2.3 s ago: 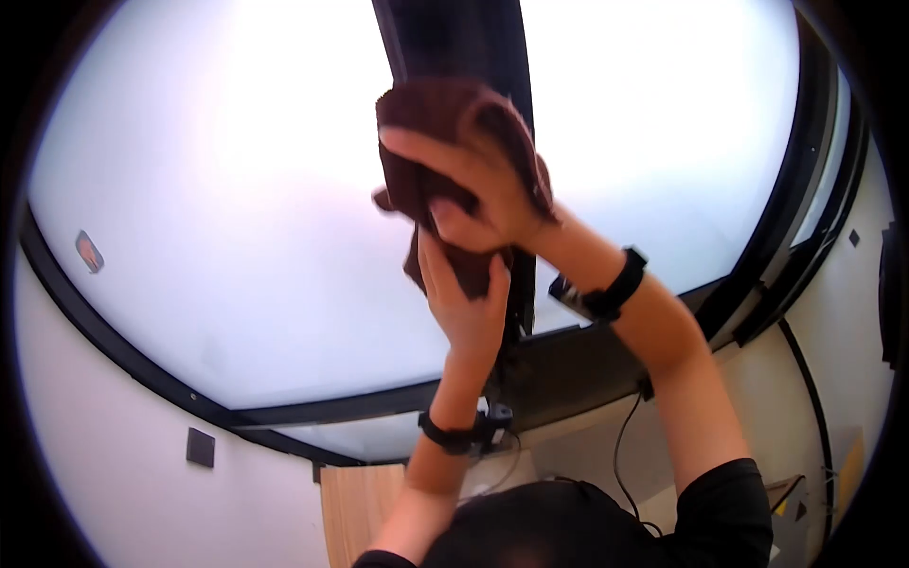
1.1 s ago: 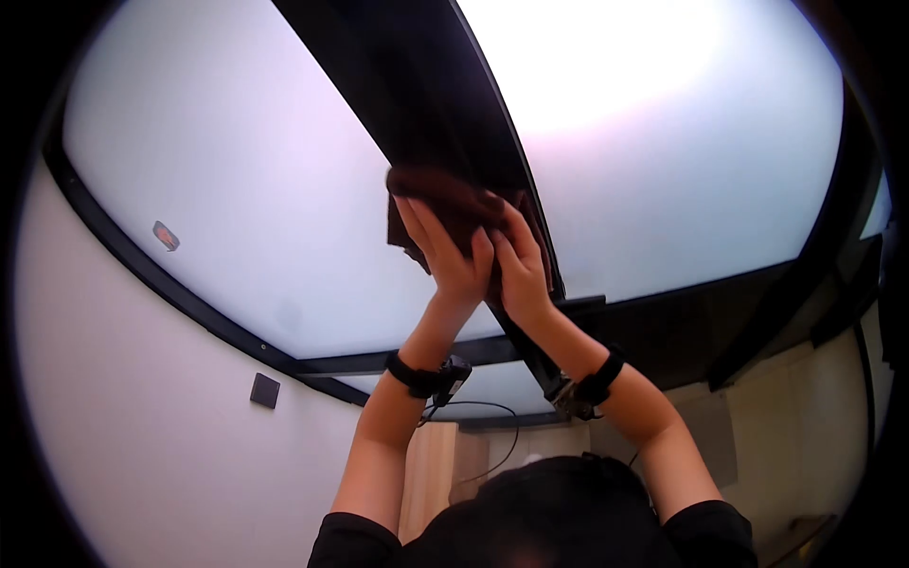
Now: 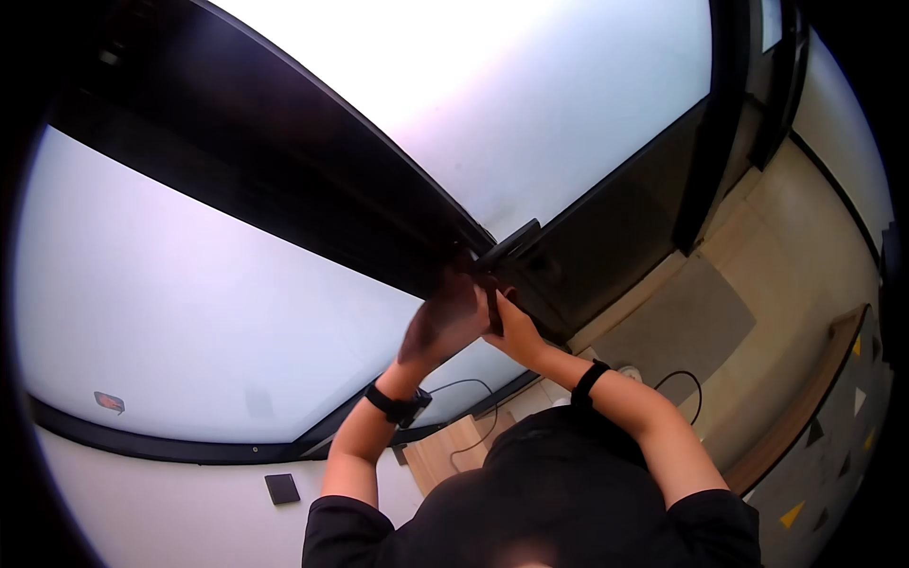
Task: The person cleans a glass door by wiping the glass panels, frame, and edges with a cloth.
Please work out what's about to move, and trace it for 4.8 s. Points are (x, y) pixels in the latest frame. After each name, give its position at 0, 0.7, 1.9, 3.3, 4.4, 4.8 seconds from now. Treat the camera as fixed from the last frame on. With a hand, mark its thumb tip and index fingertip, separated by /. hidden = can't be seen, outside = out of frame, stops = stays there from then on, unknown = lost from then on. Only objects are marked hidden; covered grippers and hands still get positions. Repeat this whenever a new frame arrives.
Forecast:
dark brown cleaning cloth: (454, 295) (487, 254) (509, 247) (527, 239) (518, 263) (536, 249)
left hand: (476, 315)/(476, 282) (483, 285)/(475, 248) (514, 209)/(511, 225) (537, 284)/(522, 261) (504, 288)/(502, 268) (520, 283)/(510, 265)
right hand: (480, 328)/(487, 287) (508, 248)/(489, 219) (523, 225)/(508, 233) (544, 233)/(511, 194) (517, 262)/(507, 240) (535, 253)/(530, 205)

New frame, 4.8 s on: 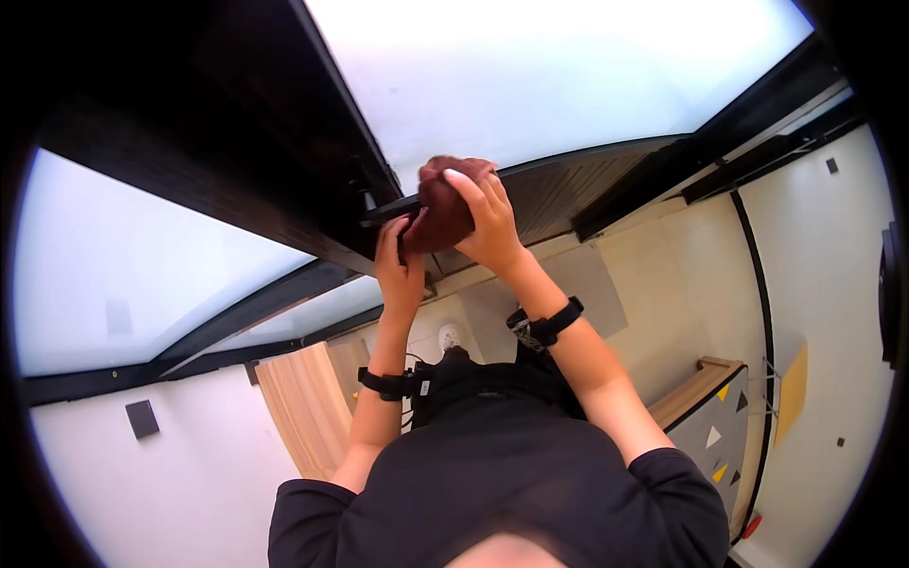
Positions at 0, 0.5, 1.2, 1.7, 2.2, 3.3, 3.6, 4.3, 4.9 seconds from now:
dark brown cleaning cloth: (442, 210) (572, 176) (514, 187) (653, 149) (592, 188) (551, 210) (621, 195) (531, 223) (512, 214)
left hand: (409, 238)/(405, 215) (537, 200)/(545, 164) (483, 217)/(454, 189) (638, 172)/(648, 149) (593, 207)/(604, 185) (560, 239)/(573, 212) (606, 222)/(620, 202) (517, 248)/(532, 226) (497, 256)/(493, 222)
right hand: (439, 216)/(458, 165) (607, 181)/(625, 145) (557, 202)/(560, 162) (675, 146)/(687, 148) (580, 186)/(580, 187) (548, 214)/(537, 207) (636, 193)/(625, 192) (544, 223)/(537, 212) (534, 214)/(522, 203)

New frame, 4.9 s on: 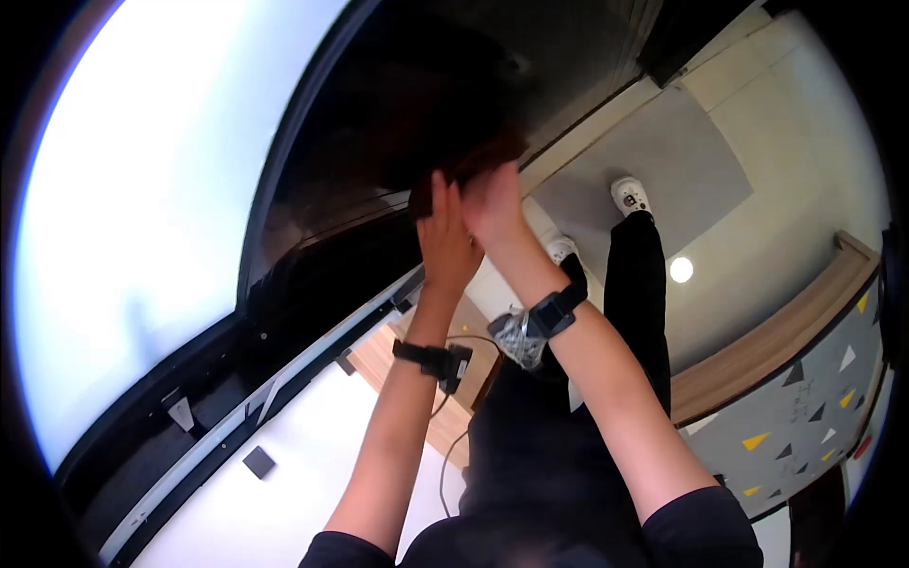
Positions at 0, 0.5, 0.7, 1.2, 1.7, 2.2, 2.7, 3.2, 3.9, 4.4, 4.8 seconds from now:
dark brown cleaning cloth: (462, 163) (376, 179) (406, 197) (409, 224) (437, 162) (427, 145) (582, 62) (579, 88) (659, 77) (782, 31) hidden
left hand: (475, 233)/(440, 193) (399, 249)/(370, 225) (412, 255)/(403, 231) (420, 269)/(382, 243) (440, 193)/(406, 160) (470, 183)/(458, 147) (597, 100)/(590, 54) (583, 99)/(586, 66) (555, 106)/(529, 58) outside unknown
right hand: (495, 146)/(466, 139) (347, 235)/(337, 174) (392, 211)/(420, 161) (437, 206)/(420, 211) (476, 128)/(502, 116) (451, 161)/(431, 155) (562, 75)/(568, 67) (593, 78)/(584, 84) (736, 62)/(715, 65) unknown

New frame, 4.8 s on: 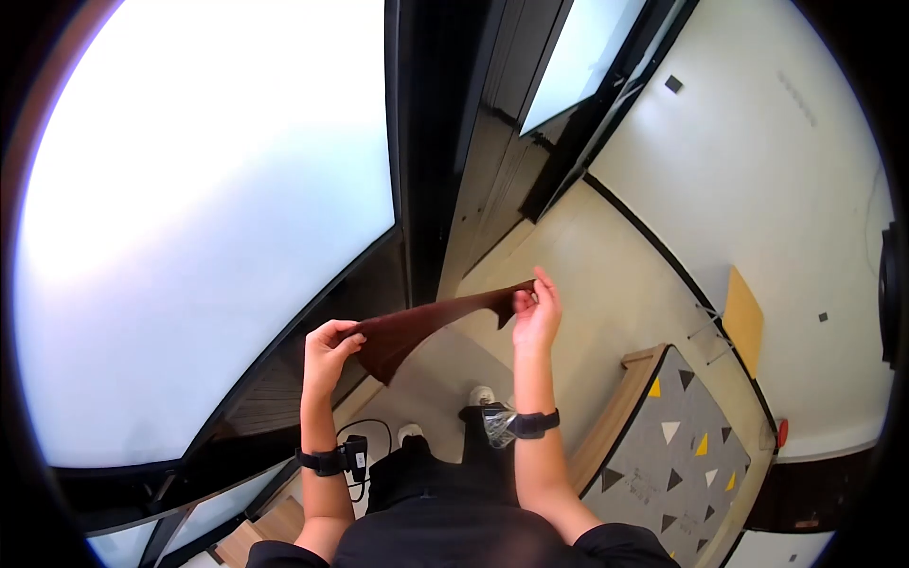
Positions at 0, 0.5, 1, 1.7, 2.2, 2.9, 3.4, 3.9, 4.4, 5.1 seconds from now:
dark brown cleaning cloth: (426, 321) (385, 349) (285, 305) (139, 153) (136, 139) (204, 164) hidden hidden hidden hidden
left hand: (362, 332)/(362, 323) (305, 388)/(311, 376) (152, 398)/(139, 369) (146, 189)/(65, 151) (96, 240)/(89, 136) (199, 266)/(195, 204) unknown
right hand: (544, 277)/(542, 266) (474, 262)/(464, 248) (404, 109)/(382, 106) unknown

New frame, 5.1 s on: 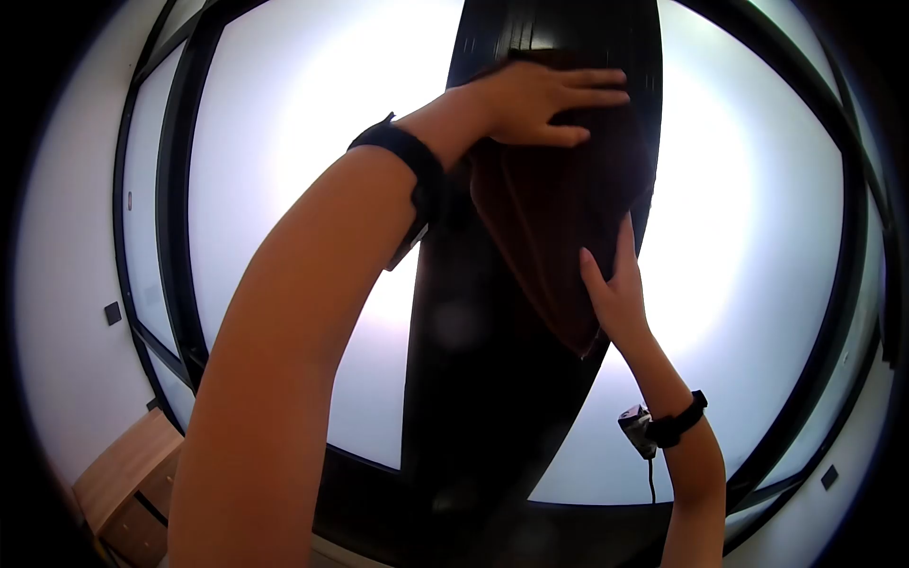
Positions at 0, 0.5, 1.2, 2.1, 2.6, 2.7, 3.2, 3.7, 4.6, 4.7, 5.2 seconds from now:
dark brown cleaning cloth: (557, 199) (577, 138) (570, 136) (560, 167) (564, 168) (579, 167) (595, 176) (628, 285) (537, 487) (527, 501) (559, 475)
left hand: (580, 136)/(624, 107) (550, 67)/(512, 8) (531, 79)/(498, 33) (537, 123)/(506, 71) (537, 159)/(501, 105) (558, 138)/(535, 74) (582, 132)/(543, 55) (595, 258)/(598, 192) (523, 492)/(497, 465) (512, 506)/(492, 477) (535, 472)/(522, 429)
right hand: (581, 246)/(621, 201) (617, 103)/(670, 67) (616, 102)/(656, 83) (603, 115)/(607, 83) (549, 85)/(542, 43) (583, 83)/(581, 40) (635, 150)/(674, 118) (639, 282)/(699, 238) (550, 500)/(590, 477) (543, 509)/(580, 485) (582, 466)/(618, 439)

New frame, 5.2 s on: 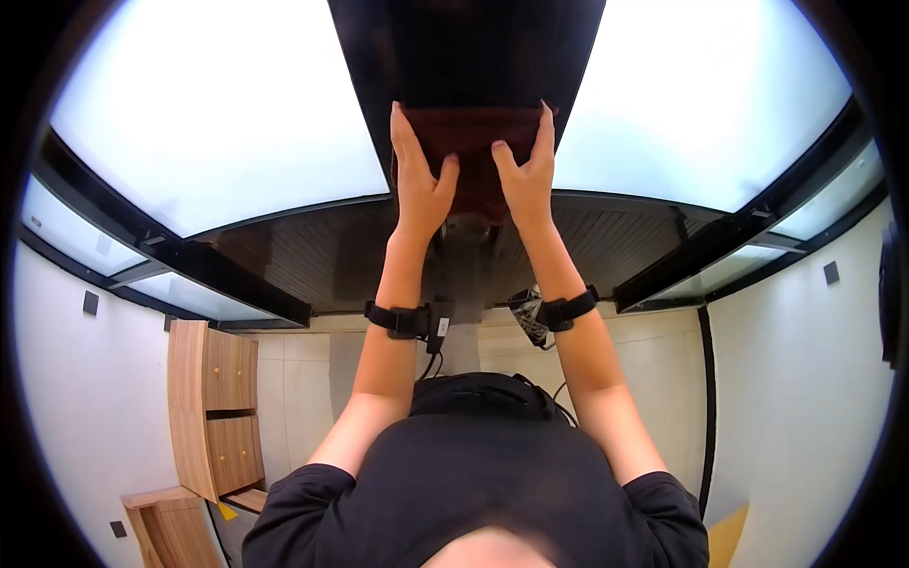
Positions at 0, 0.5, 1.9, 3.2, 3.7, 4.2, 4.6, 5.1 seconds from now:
dark brown cleaning cloth: (473, 153) (474, 218) (714, 320) (828, 203) (822, 177) (852, 148) (838, 145) (855, 136)
left hand: (444, 157)/(402, 109) (438, 227)/(425, 201) (698, 300)/(708, 284) (823, 177)/(823, 163) (826, 183)/(820, 156) (836, 161)/(840, 137) (822, 172)/(828, 147) (840, 151)/(850, 132)
right hand: (501, 138)/(543, 101) (500, 208)/(524, 192) (736, 344)/(739, 341) (835, 198)/(841, 190) (814, 168)/(821, 152) unknown

